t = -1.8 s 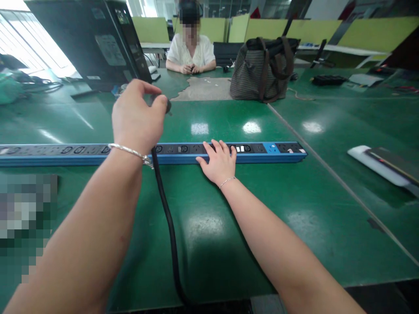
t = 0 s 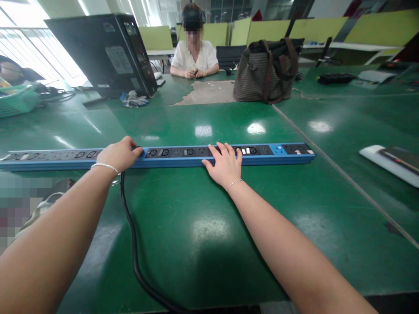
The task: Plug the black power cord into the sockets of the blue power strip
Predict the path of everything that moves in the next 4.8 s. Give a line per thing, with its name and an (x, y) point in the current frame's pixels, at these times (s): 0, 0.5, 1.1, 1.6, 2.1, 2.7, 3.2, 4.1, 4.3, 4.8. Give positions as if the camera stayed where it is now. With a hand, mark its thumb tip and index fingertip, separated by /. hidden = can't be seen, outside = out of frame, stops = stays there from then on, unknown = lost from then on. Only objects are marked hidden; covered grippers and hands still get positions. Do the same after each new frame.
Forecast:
black power cord with plug: (132, 223) (133, 223) (137, 225) (133, 224) (135, 224) (138, 222) (87, 221) (88, 223) (88, 223) (92, 226)
left hand: (144, 149)/(135, 149) (144, 149)/(134, 149) (144, 147)/(134, 150) (144, 148)/(134, 150) (143, 149)/(134, 150) (142, 149)/(135, 151) (65, 106)/(64, 116) unknown

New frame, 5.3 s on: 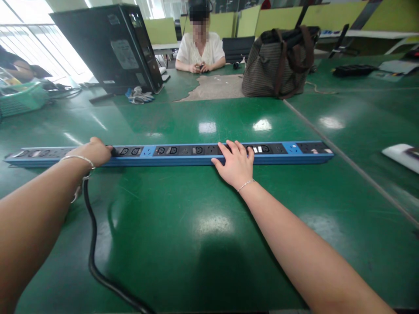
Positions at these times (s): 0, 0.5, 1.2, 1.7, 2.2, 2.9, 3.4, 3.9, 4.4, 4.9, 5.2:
black power cord with plug: (99, 222) (96, 222) (100, 222) (97, 218) (126, 225) (129, 223) (128, 222) (132, 222) stops

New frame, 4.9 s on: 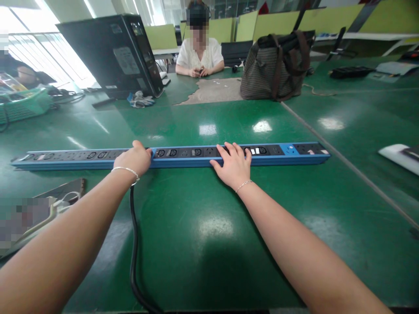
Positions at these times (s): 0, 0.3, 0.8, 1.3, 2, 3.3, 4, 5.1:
black power cord with plug: (135, 225) (133, 223) (148, 227) (165, 222) (167, 221) (170, 218) (172, 219) (174, 219)
left hand: (152, 150)/(140, 152) (148, 148)/(136, 150) (161, 145)/(157, 154) (181, 147)/(178, 158) (186, 147)/(178, 147) (175, 152)/(177, 147) (178, 158)/(178, 148) (181, 160)/(179, 148)

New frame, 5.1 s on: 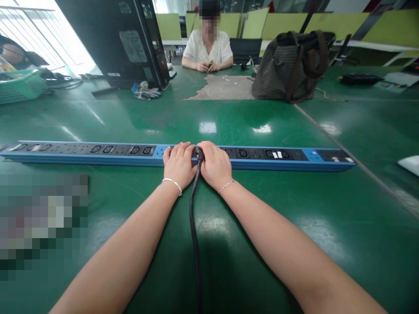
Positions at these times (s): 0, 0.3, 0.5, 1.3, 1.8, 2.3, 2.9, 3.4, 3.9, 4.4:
black power cord with plug: (192, 225) (195, 231) (197, 233) (198, 234) (208, 226) (303, 219) (293, 224) (287, 226) (283, 228) (273, 229)
left hand: (197, 160)/(195, 147) (199, 159)/(197, 146) (199, 158)/(198, 147) (200, 158)/(199, 146) (204, 160)/(198, 146) (206, 162)/(199, 146) stops
right hand: (204, 155)/(197, 146) (203, 154)/(198, 144) (202, 153)/(198, 144) (203, 152)/(199, 144) (217, 136)/(216, 121) (284, 121)/(269, 117) (270, 139)/(261, 140) (265, 141)/(258, 141) (264, 146)/(257, 143) (259, 150)/(255, 143)

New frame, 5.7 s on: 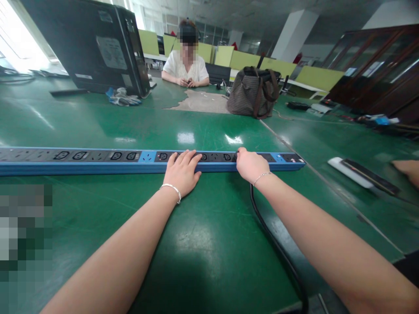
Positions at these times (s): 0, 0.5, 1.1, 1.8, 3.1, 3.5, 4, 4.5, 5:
black power cord with plug: (263, 222) (266, 223) (264, 224) (263, 224) hidden (305, 230) stops

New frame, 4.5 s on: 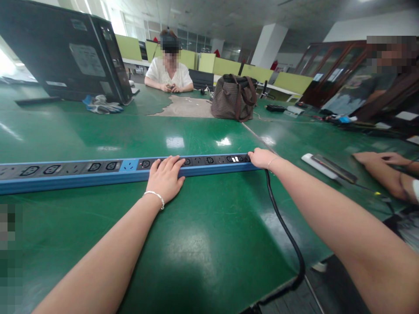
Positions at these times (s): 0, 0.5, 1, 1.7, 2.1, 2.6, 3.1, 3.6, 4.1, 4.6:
black power cord with plug: (281, 221) (281, 222) (284, 222) (285, 222) (286, 222) (285, 224) (287, 223) (281, 219) (294, 211) (297, 216)
right hand: (248, 154)/(250, 157) (249, 154)/(254, 157) (249, 154)/(253, 158) (248, 154)/(253, 158) (249, 154)/(253, 158) (250, 154)/(254, 157) (250, 154)/(253, 157) (251, 153)/(255, 158) (266, 135)/(268, 143) (268, 148)/(269, 155)

